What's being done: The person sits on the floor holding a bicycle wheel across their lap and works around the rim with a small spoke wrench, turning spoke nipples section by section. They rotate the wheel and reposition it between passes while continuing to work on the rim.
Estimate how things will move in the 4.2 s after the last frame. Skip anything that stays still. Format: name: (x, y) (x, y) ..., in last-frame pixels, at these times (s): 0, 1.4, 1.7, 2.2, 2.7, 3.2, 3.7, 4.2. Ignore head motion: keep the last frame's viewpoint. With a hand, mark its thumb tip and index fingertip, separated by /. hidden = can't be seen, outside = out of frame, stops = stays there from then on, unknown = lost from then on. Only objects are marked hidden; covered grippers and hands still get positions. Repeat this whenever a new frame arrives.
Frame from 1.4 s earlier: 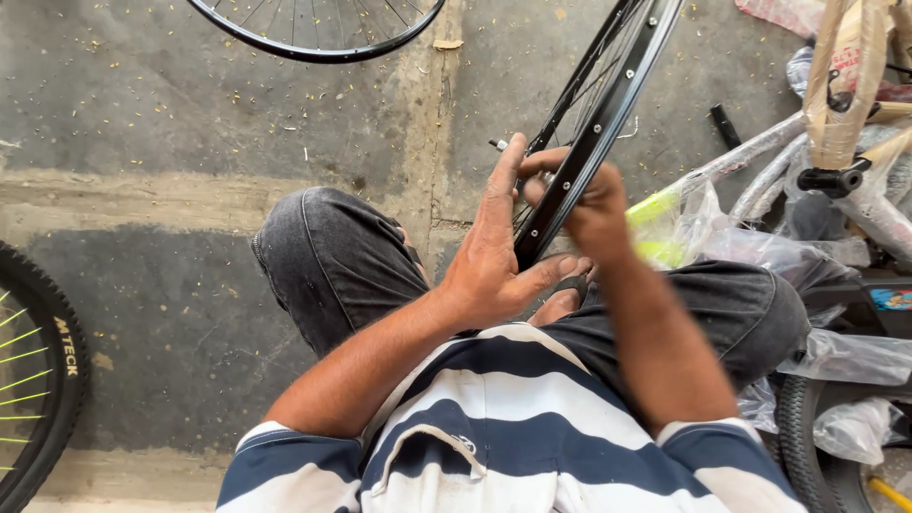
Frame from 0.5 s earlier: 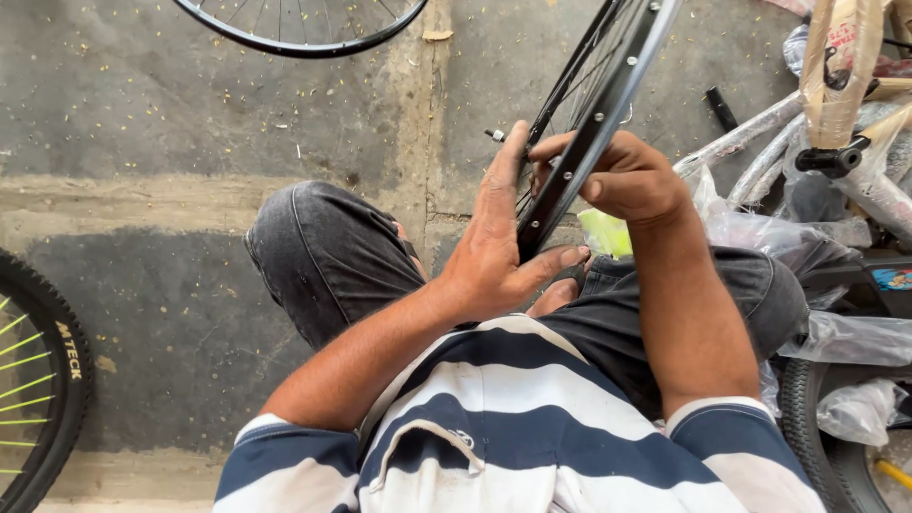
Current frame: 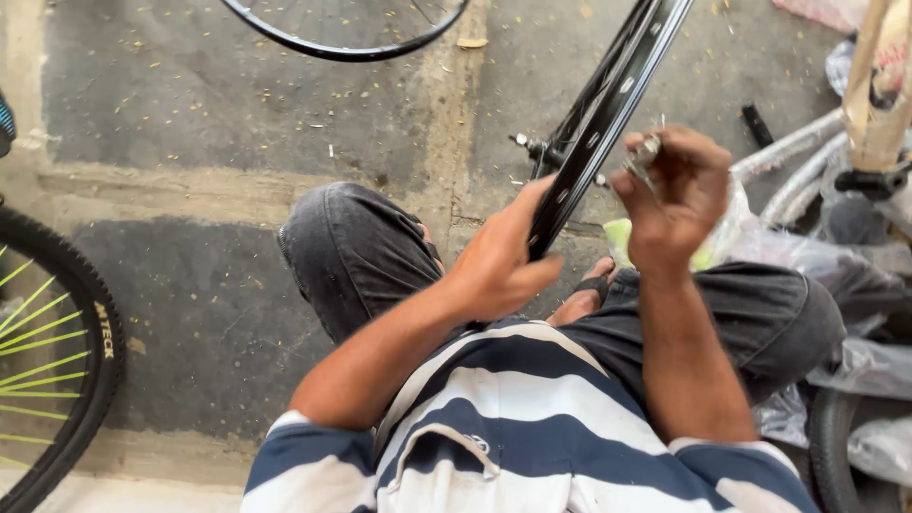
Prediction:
black spoked bicycle wheel: (581, 150) (562, 148) (560, 149) (570, 144) (573, 139) (583, 151) (587, 155) (596, 151)
small metal spoke wrench: (646, 151) hidden hidden hidden hidden hidden (589, 151) (590, 160)
left hand: (548, 262)/(551, 182) (572, 239)/(517, 127) (572, 241)/(517, 128) (551, 238)/(539, 109) (532, 138)/(566, 109) (562, 141)/(594, 142) (578, 155)/(604, 130) (577, 168)/(608, 166)
right hand: (611, 177)/(653, 141) (565, 185)/(570, 166) (569, 154)/(549, 141) (580, 166)/(565, 137) (575, 154)/(593, 105) (586, 150)/(609, 124) (574, 149)/(618, 152) (591, 147)/(625, 152)

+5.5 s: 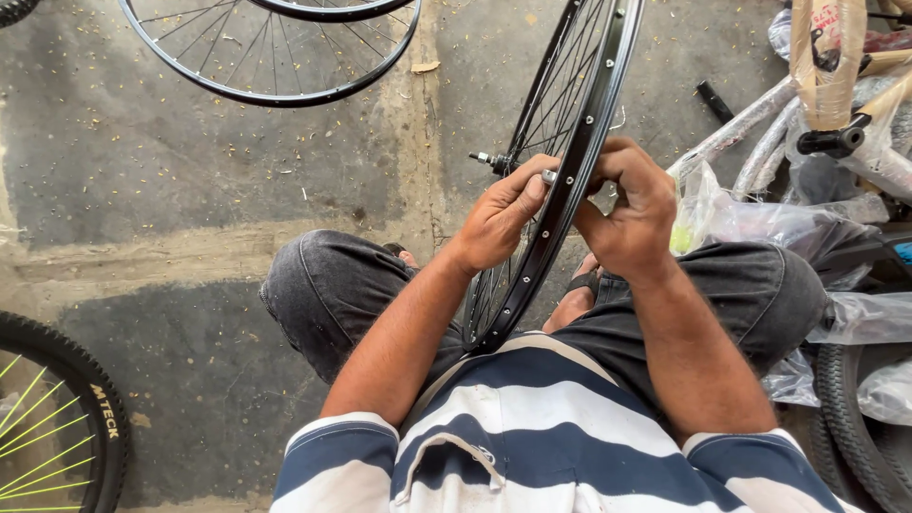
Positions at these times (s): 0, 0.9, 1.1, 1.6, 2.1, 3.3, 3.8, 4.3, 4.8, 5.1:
black spoked bicycle wheel: (556, 164) (533, 166) (530, 168) (539, 165) (537, 166) (524, 169) (532, 160) (534, 155) (532, 143) (519, 151)
small metal spoke wrench: (550, 177) hidden hidden hidden hidden (568, 164) hidden hidden hidden hidden
left hand: (539, 185)/(573, 174) (531, 258)/(501, 150) (530, 260)/(493, 150) (537, 259)/(488, 152) (539, 258)/(484, 153) (516, 257)/(507, 159) (557, 247)/(477, 140) (573, 250)/(513, 150) (524, 249)/(512, 131) (511, 258)/(492, 144)
right hand: (559, 187)/(579, 173) (542, 188)/(547, 166) (556, 165)/(528, 162) (547, 215)/(513, 154) (552, 195)/(521, 145) (553, 196)/(573, 173) (540, 195)/(518, 159) (567, 194)/(562, 163) (516, 182)/(500, 140) (496, 185)/(487, 135)

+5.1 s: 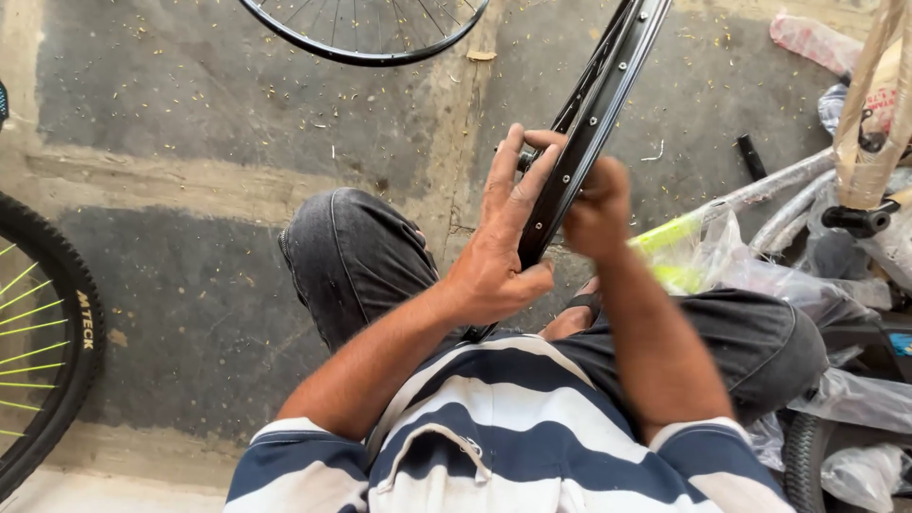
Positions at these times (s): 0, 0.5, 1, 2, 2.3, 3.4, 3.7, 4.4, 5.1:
black spoked bicycle wheel: (570, 160) (591, 159) (589, 163) (585, 168) (587, 169) stops
left hand: (536, 263)/(550, 146) (550, 269)/(546, 151) (557, 269)/(574, 164) (547, 275)/(559, 172) (548, 277)/(565, 171) (572, 280)/(558, 175) (555, 273)/(550, 167) (562, 277)/(552, 178) (559, 281)/(544, 173)
right hand: (536, 189)/(540, 137) (553, 171)/(592, 185) (566, 179)/(582, 148) (566, 209)/(572, 165) (561, 194)/(578, 161) (575, 210)/(589, 163) (559, 185)/(594, 188) (566, 190)/(610, 183) (576, 224)/(587, 167)

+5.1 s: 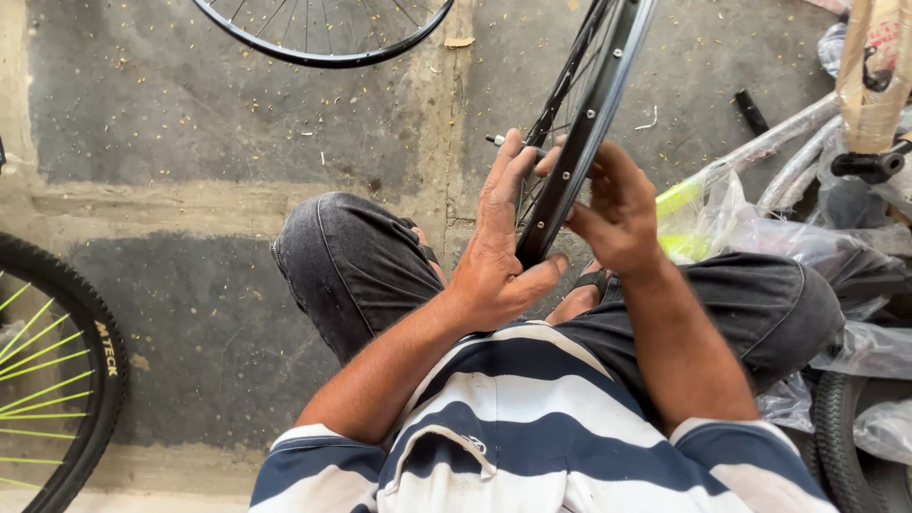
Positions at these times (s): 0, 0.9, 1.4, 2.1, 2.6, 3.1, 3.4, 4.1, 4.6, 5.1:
black spoked bicycle wheel: (567, 150) (571, 154) (580, 157) (588, 154) (579, 159) (577, 154) (585, 151) (566, 142) (567, 146) (573, 163)
small metal spoke wrench: hidden hidden hidden hidden hidden (627, 123) (625, 133) (619, 156) (614, 172) (614, 179)
left hand: (553, 260)/(523, 151) (544, 278)/(515, 182) (554, 286)/(525, 186) (558, 282)/(531, 180) (543, 292)/(526, 210) (566, 230)/(574, 112) (559, 242)/(561, 121) (545, 138)/(577, 136) (570, 138)/(598, 140) (560, 159)/(590, 145)
right hand: (564, 200)/(569, 141) (591, 158)/(561, 139) (582, 189)/(562, 137) (613, 174)/(583, 141) (558, 194)/(576, 159) (644, 141)/(654, 116) (604, 147)/(576, 126) (564, 131)/(596, 101) (562, 179)/(578, 132) (557, 167)/(592, 151)

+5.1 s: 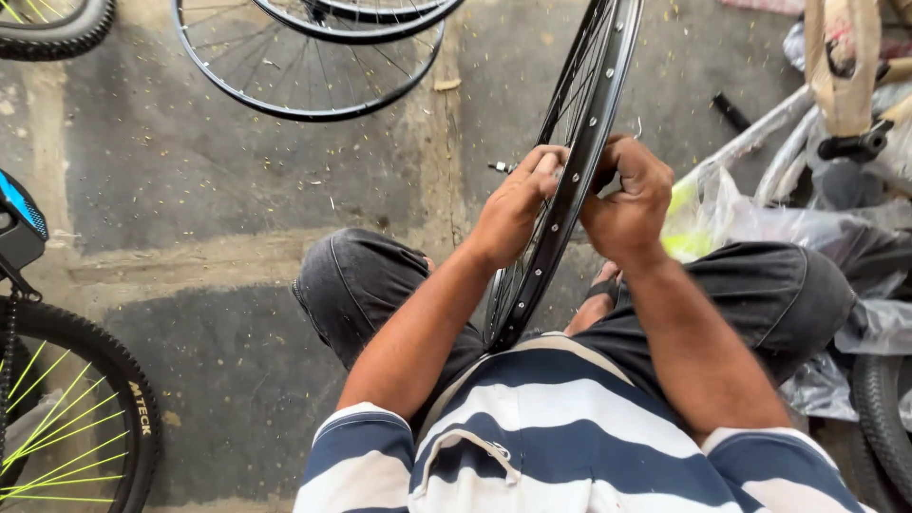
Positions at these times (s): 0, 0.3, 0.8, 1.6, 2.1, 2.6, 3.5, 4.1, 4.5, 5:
black spoked bicycle wheel: (564, 174) (561, 174) (566, 172) (551, 170) (514, 167) (523, 171) (545, 158) stops
left hand: (552, 172)/(578, 157) (551, 173)/(584, 180) (553, 166)/(579, 172) (552, 293)/(531, 199) (545, 228)/(495, 129) (564, 233)/(484, 143) (591, 230)/(502, 140) (583, 235)/(496, 140) (578, 231)/(494, 140) (592, 236)/(506, 139)
right hand: (550, 179)/(580, 160) (561, 205)/(565, 164) (561, 184)/(579, 158) (557, 187)/(563, 141) (531, 186)/(523, 166) (520, 205)/(530, 164) (526, 185)/(538, 145) (530, 196)/(560, 178) (523, 191)/(530, 156) (558, 190)/(529, 162)

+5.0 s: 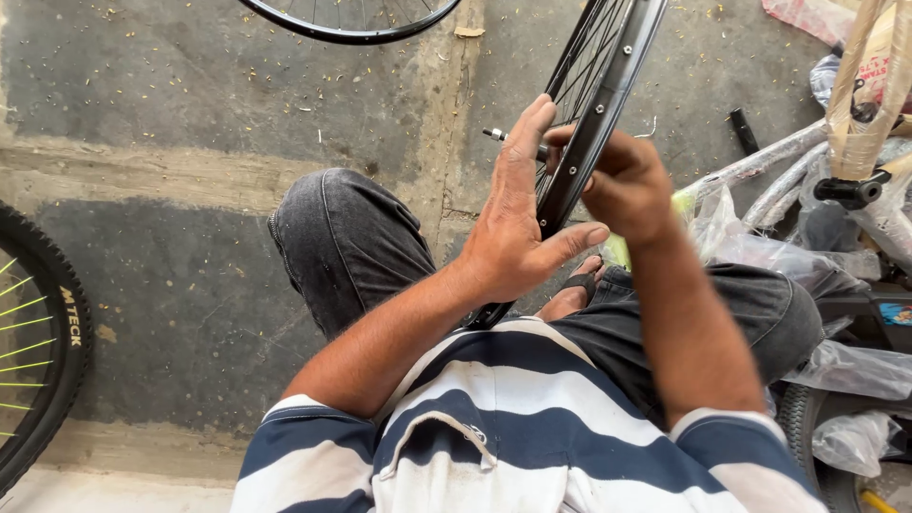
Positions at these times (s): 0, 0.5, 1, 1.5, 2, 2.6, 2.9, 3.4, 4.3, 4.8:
small metal spoke wrench: hidden (562, 158) (599, 128) (636, 98) (563, 129) (596, 160) hidden hidden (576, 162) hidden
left hand: (600, 235)/(534, 111) (547, 173)/(569, 141) (564, 150)/(593, 137) (531, 250)/(546, 160) (545, 242)/(560, 136) (538, 244)/(558, 137) (536, 245)/(559, 139) (546, 169)/(572, 143) (563, 162)/(589, 151) (564, 156)/(593, 166)
right hand: (574, 179)/(549, 141) (557, 161)/(601, 171) (568, 190)/(577, 135) (614, 126)/(642, 104) (597, 149)/(578, 125) (586, 185)/(600, 165) (587, 165)/(579, 132) (568, 176)/(584, 132) (569, 149)/(616, 157) (573, 179)/(598, 145)

